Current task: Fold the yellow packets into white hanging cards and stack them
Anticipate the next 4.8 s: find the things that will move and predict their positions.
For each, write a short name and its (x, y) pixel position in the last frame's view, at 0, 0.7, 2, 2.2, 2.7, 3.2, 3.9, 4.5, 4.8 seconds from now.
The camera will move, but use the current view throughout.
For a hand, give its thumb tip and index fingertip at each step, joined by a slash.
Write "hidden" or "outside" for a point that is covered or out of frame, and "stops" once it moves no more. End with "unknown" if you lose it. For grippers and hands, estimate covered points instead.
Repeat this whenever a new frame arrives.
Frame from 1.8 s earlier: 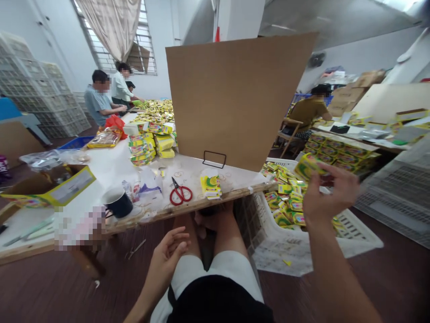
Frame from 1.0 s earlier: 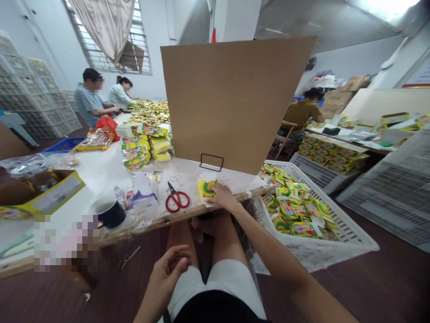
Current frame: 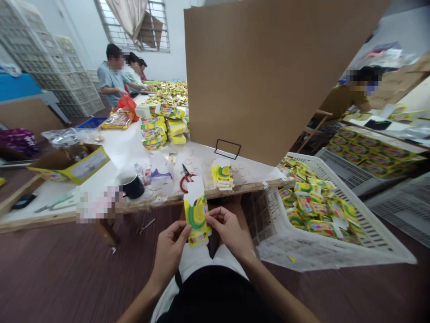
yellow packet box: (196, 214) (190, 224) (197, 244) (196, 243) (199, 242) hidden hidden hidden hidden
yellow packet box: (222, 173) (222, 173) (222, 173) (222, 173) (222, 173) (220, 173) (199, 192) (182, 218) (186, 216)
left hand: (193, 228)/(196, 224) (191, 228)/(196, 220) (199, 240)/(195, 219) (197, 239)/(192, 218) (199, 239)/(194, 218) (195, 236)/(194, 221) (182, 216)/(188, 208) (184, 224)/(188, 213) (185, 222)/(180, 210)
right hand: (206, 217)/(208, 217) (199, 233)/(199, 231) (202, 228)/(201, 216) (200, 230)/(200, 215) (219, 214)/(214, 211) (225, 178)/(230, 177) (212, 192)/(214, 192) (191, 229)/(194, 227) (194, 226)/(199, 230)

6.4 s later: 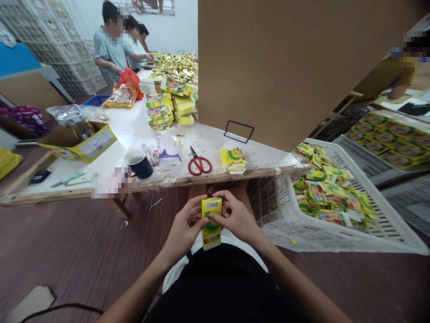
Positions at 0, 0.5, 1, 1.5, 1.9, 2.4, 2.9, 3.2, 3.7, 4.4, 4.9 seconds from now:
yellow packet box: (233, 157) (233, 157) (233, 157) (233, 154) (235, 151) (233, 156) (201, 208) (197, 202) (202, 201) (216, 222) (213, 220)
left hand: (210, 219)/(206, 198) (209, 218)/(203, 198) (211, 214)/(212, 203) (208, 212)/(209, 203) (209, 215)/(211, 206) (199, 202)/(203, 193) (191, 203)/(208, 195) (197, 201)/(203, 194) (202, 205)/(188, 188) (212, 217)/(208, 198) (211, 216)/(207, 196)
right hand: (212, 215)/(213, 199) (213, 208)/(207, 199) (271, 162)/(275, 157) (243, 159)/(247, 160) (243, 160)/(246, 162) (236, 168)/(236, 176) (211, 215)/(212, 221) (205, 213)/(202, 212) (211, 208)/(208, 201) (225, 197)/(218, 194) (213, 211)/(211, 197)

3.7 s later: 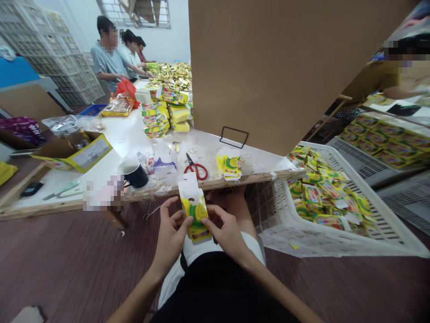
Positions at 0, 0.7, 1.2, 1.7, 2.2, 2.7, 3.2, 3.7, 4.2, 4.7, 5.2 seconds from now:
yellow packet box: (195, 212) (209, 235) (206, 232) (212, 230) hidden hidden hidden hidden hidden hidden hidden
yellow packet box: (229, 164) (229, 164) (229, 164) (229, 164) (231, 163) (195, 212) (198, 217) (207, 228) (210, 234) (208, 234) (210, 239)
left hand: (194, 217)/(181, 199) (204, 229)/(201, 208) (204, 227)/(200, 206) (204, 226)/(198, 204) (204, 222)/(206, 213) (188, 213)/(196, 202) (196, 217)/(199, 208) (204, 231)/(198, 210) (208, 232)/(202, 210) stops
right hand: (204, 219)/(201, 212) (217, 208)/(210, 205) (206, 222)/(205, 207) (225, 207)/(221, 199) (236, 166)/(241, 166) (206, 207)/(208, 206) (203, 222)/(205, 220) (212, 221)/(208, 207) (223, 204)/(218, 197) (208, 223)/(206, 208) (209, 219)/(205, 211)

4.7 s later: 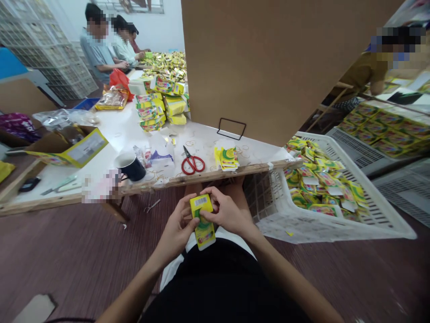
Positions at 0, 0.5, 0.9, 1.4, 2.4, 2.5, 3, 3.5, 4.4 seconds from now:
yellow packet box: (226, 156) (226, 156) (226, 156) (227, 151) (191, 206) (193, 205) (197, 212) (206, 222) (206, 226)
left hand: (201, 218)/(197, 198) (201, 218)/(197, 198) (203, 213)/(197, 195) (201, 213)/(202, 204) (191, 211)/(197, 200) (193, 211)/(197, 201) (196, 210)/(196, 203) (202, 222)/(198, 204) (204, 222)/(200, 201)
right hand: (203, 211)/(201, 197) (204, 207)/(200, 199) (264, 152)/(267, 148) (237, 155)/(237, 156) (202, 212)/(201, 208) (202, 214)/(202, 210) (202, 213)/(205, 211) (211, 208)/(208, 205) (208, 214)/(207, 199)

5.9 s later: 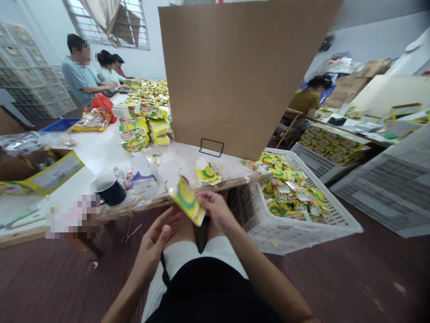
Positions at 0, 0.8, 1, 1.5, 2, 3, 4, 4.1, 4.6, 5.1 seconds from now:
yellow packet box: (187, 201) (169, 218) (173, 217) (180, 222) (183, 235) (185, 228) (191, 245) (190, 244) (188, 247) (209, 218)
left hand: (169, 224)/(172, 210) (161, 216)/(171, 212) (165, 216)/(174, 213) (171, 222)/(175, 214) (174, 225)/(182, 224) (184, 234)/(167, 211) (187, 242)/(184, 221) (187, 241)/(185, 220) (188, 242)/(186, 221) (186, 234)/(177, 212)
right hand: (198, 195)/(198, 196) (231, 163)/(232, 162) (249, 167)/(252, 166) (205, 200)/(204, 194) (180, 238)/(180, 215) (193, 221)/(196, 207) (196, 225)/(190, 219) (192, 232)/(188, 217) (191, 235)/(190, 219) (216, 211)/(214, 202)

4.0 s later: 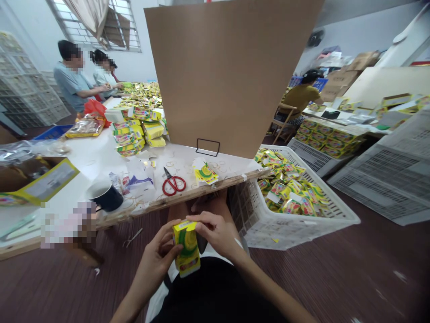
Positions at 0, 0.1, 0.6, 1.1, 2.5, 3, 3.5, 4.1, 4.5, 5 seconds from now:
yellow packet box: (187, 247) (186, 246) (186, 248) (205, 219) hidden hidden hidden hidden hidden hidden
yellow packet box: hidden hidden hidden hidden hidden (311, 227) (317, 237) (344, 197) (268, 193) (183, 247)
left hand: (184, 244)/(181, 223) (184, 243)/(181, 222) (185, 244)/(183, 222) (184, 236)/(174, 214) (194, 240)/(191, 230) (199, 242)/(196, 233) (200, 243)/(198, 235) (200, 244)/(198, 235) (206, 244)/(200, 227) (183, 236)/(185, 227)
right hand: (192, 227)/(187, 220) (189, 234)/(185, 219) (189, 236)/(187, 220) (212, 211)/(211, 202) (282, 195)/(286, 195) (321, 203)/(324, 206) (322, 235)/(320, 238) (345, 205)/(350, 203) (280, 211)/(277, 204) (196, 221)/(192, 220)

